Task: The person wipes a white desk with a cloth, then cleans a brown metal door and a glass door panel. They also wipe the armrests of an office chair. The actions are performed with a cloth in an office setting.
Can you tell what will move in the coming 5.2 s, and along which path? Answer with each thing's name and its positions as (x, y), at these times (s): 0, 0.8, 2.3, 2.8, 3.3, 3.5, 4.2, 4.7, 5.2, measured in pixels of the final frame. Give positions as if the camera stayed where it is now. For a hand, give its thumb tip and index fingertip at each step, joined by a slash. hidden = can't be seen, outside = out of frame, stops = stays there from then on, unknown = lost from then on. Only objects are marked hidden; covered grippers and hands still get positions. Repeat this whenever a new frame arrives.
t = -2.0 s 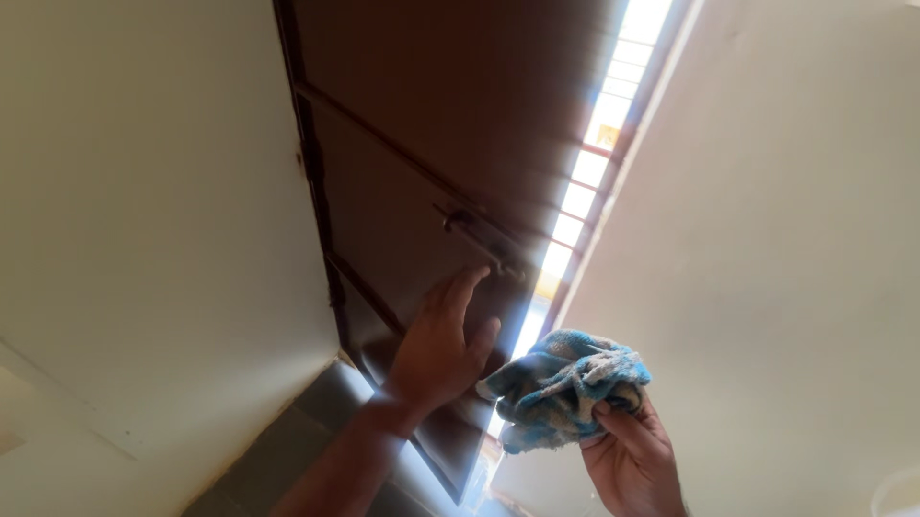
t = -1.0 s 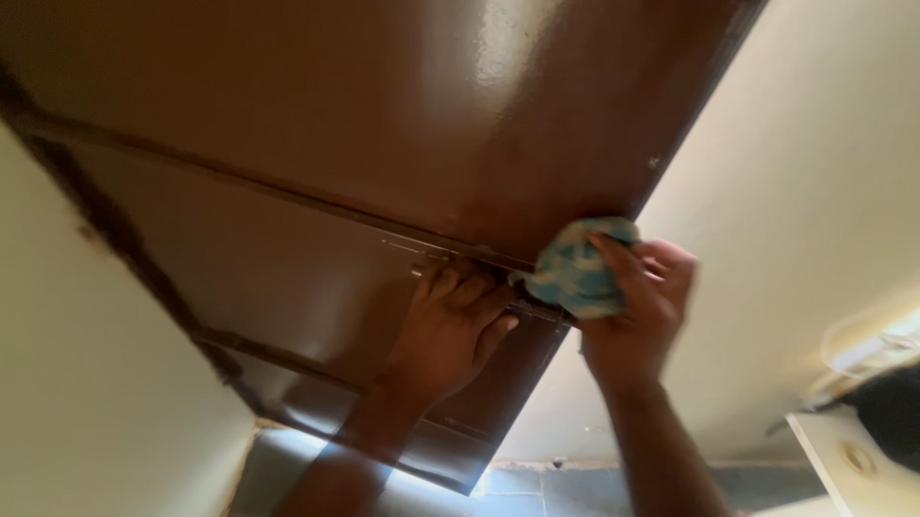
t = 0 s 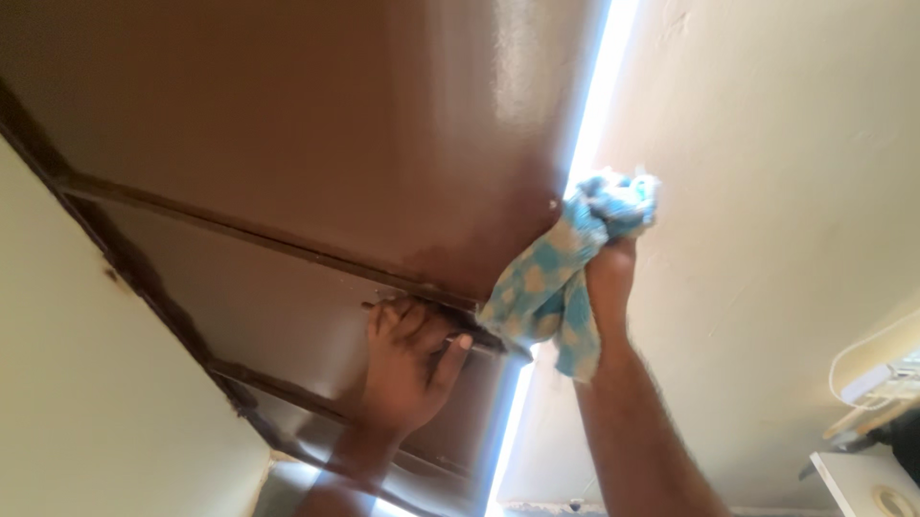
blue and white checked cloth: (572, 258) (483, 347) outside (185, 491) (145, 346) (209, 415) (189, 476) outside outside
brown metal door: (331, 230) (296, 294) (123, 435) (165, 513) outside outside outside outside (110, 499)
left hand: (466, 338)/(463, 325) (380, 433)/(354, 379) outside outside outside outside outside outside outside
right hand: (607, 203)/(599, 182) (498, 307)/(472, 300) outside (195, 465)/(117, 460) (126, 312)/(81, 293) (190, 363)/(163, 368) (162, 390)/(149, 394) (154, 434)/(119, 429) outside

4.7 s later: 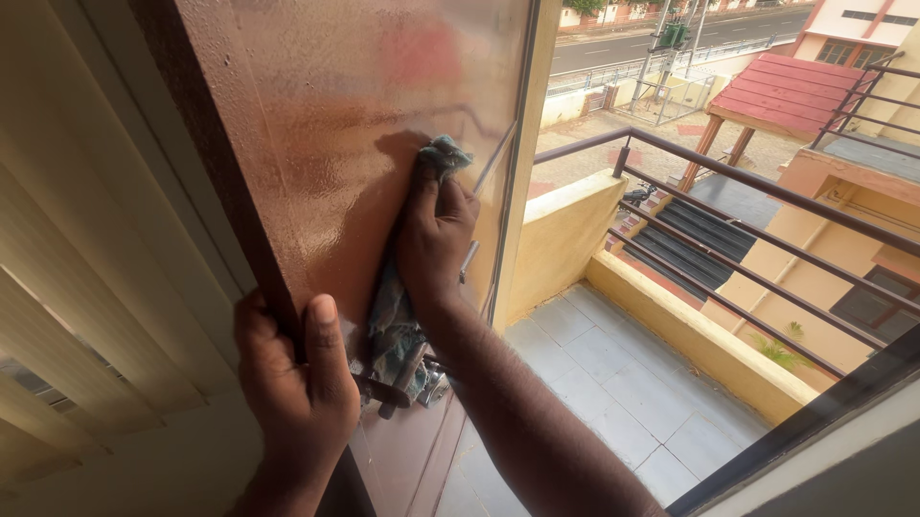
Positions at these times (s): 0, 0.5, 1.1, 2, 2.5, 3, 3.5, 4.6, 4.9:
blue and white checked cloth: (410, 244) (383, 296) (424, 279) (417, 308) (397, 299) (396, 290) (417, 287) (434, 202) (447, 191)
brown metal door: (367, 215) (387, 209) (384, 228) (383, 242) (389, 233) (395, 234) (387, 226) (326, 242) (318, 246)
left hand: (326, 314)/(306, 306) (372, 382)/(324, 350) (363, 375)/(324, 337) (373, 375)/(268, 340) (388, 376)/(252, 342) (379, 349)/(268, 322) (395, 363)/(288, 331) (178, 406)/(40, 461) (150, 431)/outside
right hand: (425, 167)/(414, 160) (367, 289)/(390, 246) (419, 271)/(434, 251) (430, 307)/(430, 282) (382, 313)/(393, 280) (385, 300)/(396, 271) (421, 256)/(436, 233) (423, 215)/(433, 185) (449, 177)/(457, 154)

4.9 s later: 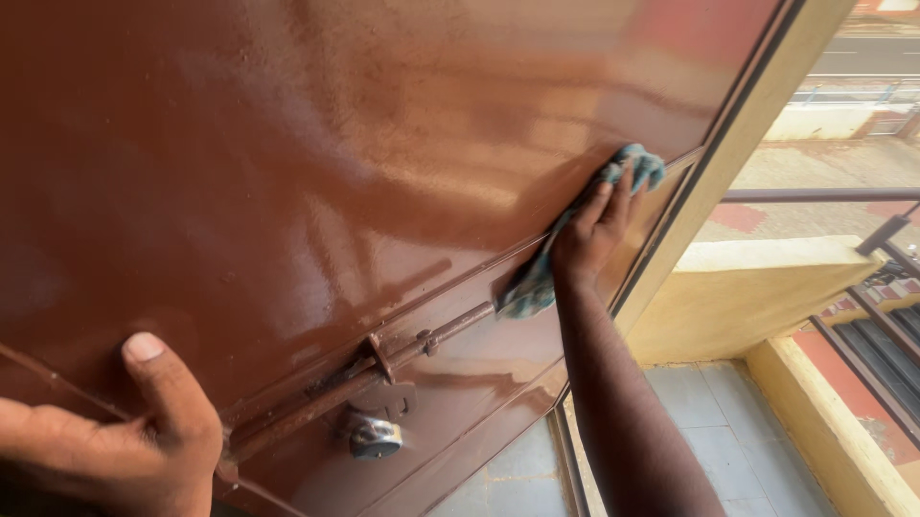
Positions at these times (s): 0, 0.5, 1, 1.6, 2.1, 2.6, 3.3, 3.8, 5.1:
blue and white checked cloth: (597, 201) (595, 186) (632, 185) (633, 180) (528, 81) (284, 196) outside (631, 41) outside
brown metal door: (395, 230) (393, 225) (393, 222) (391, 217) (379, 204) (410, 184) (393, 177) (388, 173) (447, 130)
left hand: (159, 362)/outside (163, 343)/(146, 302) (147, 351)/(125, 327) (161, 351)/(13, 363) (181, 327)/outside (208, 304)/(132, 277) (105, 70)/(69, 88) (31, 50)/(14, 79) (34, 106)/(34, 61)
right hand: (605, 185)/(629, 158) (578, 187)/(604, 155) (612, 177)/(639, 162) (611, 181)/(640, 157) (508, 125)/(515, 67) (337, 253)/(301, 235) (422, 7)/outside (639, 12)/outside outside

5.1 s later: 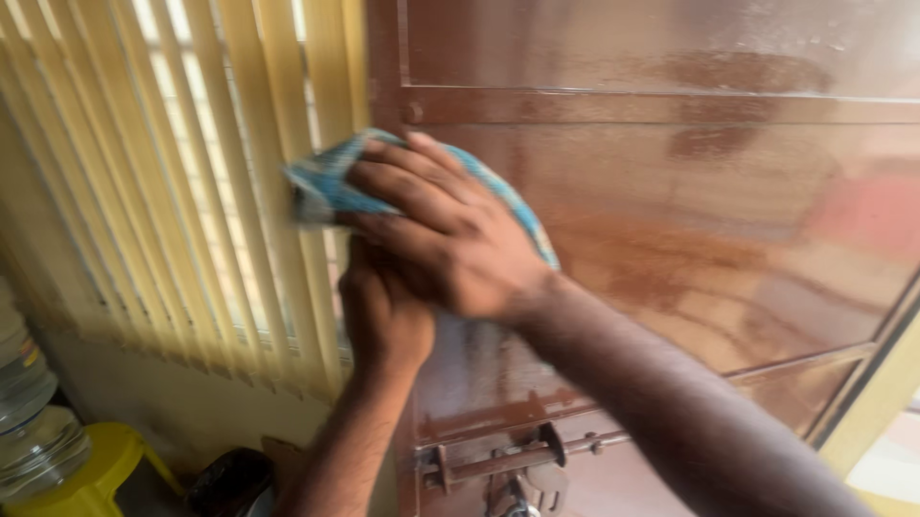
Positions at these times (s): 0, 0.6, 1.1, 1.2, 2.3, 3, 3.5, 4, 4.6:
blue and white checked cloth: (367, 180) (647, 88) hidden hidden (729, 241) (877, 215) outside outside (712, 369)
brown metal door: (632, 294) (612, 303) (544, 292) (533, 290) (566, 298) (688, 257) (689, 250) (674, 248) (678, 292)
left hand: (403, 244)/(391, 216) (390, 225)/(413, 246) (475, 213)/(432, 215) (474, 210)/(432, 216) (376, 217)/(333, 191) (611, 143)/(603, 78) (593, 136)/(586, 76) (568, 141)/(566, 94) (590, 226)/(563, 170)
right hand: (359, 225)/(323, 192) (662, 107)/(660, 81) (446, 204)/(425, 176) (404, 237)/(380, 212) (688, 277)/(707, 246) (836, 241)/(876, 205) outside (915, 276)/outside (696, 394)/(698, 369)

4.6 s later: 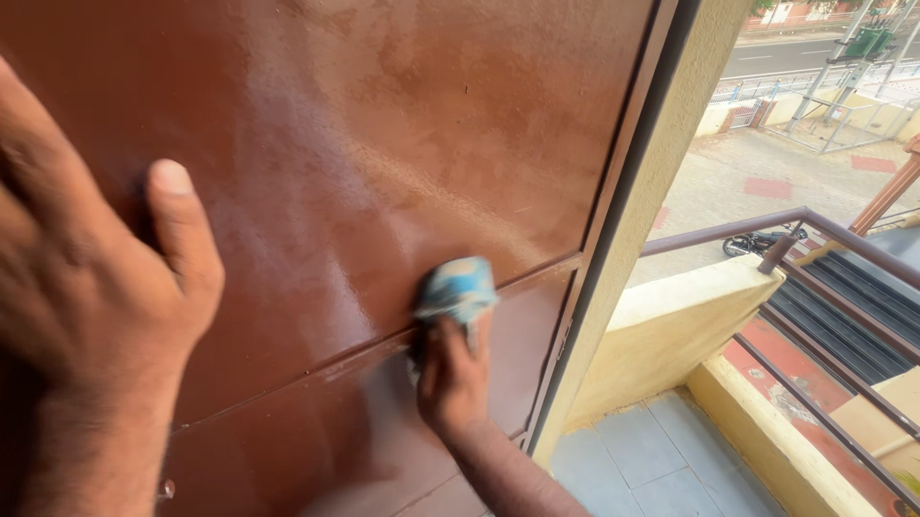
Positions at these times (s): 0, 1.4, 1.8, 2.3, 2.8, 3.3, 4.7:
blue and white checked cloth: (454, 299) (391, 385) (378, 438) (131, 509) (138, 512) (366, 450) outside
brown metal door: (359, 251) (263, 316) (271, 321) (316, 304) (314, 301) (272, 331) (311, 321)
left hand: (164, 198)/(8, 105) outside outside outside outside/(44, 511) outside outside
right hand: (446, 332)/(440, 306) (387, 405)/(390, 380) (372, 470)/(371, 431) outside outside (358, 483)/(352, 448) (356, 499)/(367, 487)

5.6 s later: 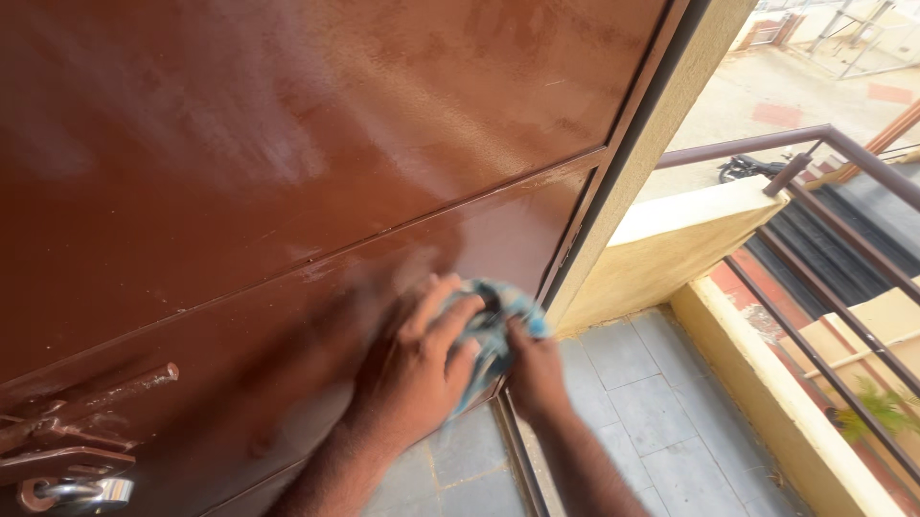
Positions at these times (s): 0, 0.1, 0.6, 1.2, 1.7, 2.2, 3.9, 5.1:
blue and white checked cloth: (496, 327) (529, 287) (404, 292) (462, 358) (558, 221) (519, 300) (453, 310) (369, 434)
brown metal door: (309, 215) (309, 215) (308, 208) (309, 221) (313, 223) (313, 215) (286, 245) (276, 270)
left hand: (473, 338)/(469, 302) (437, 298)/(434, 257) (363, 269)/(364, 235) (385, 277)/(368, 245) (387, 278)/(360, 248) (383, 285)/(353, 250) outside outside
right hand: (513, 314)/(499, 303) (563, 269)/(547, 256) (364, 344)/(370, 307) (475, 329)/(451, 334) (529, 244)/(561, 226) (531, 272)/(520, 271) (435, 335)/(462, 295) (359, 413)/(343, 411)

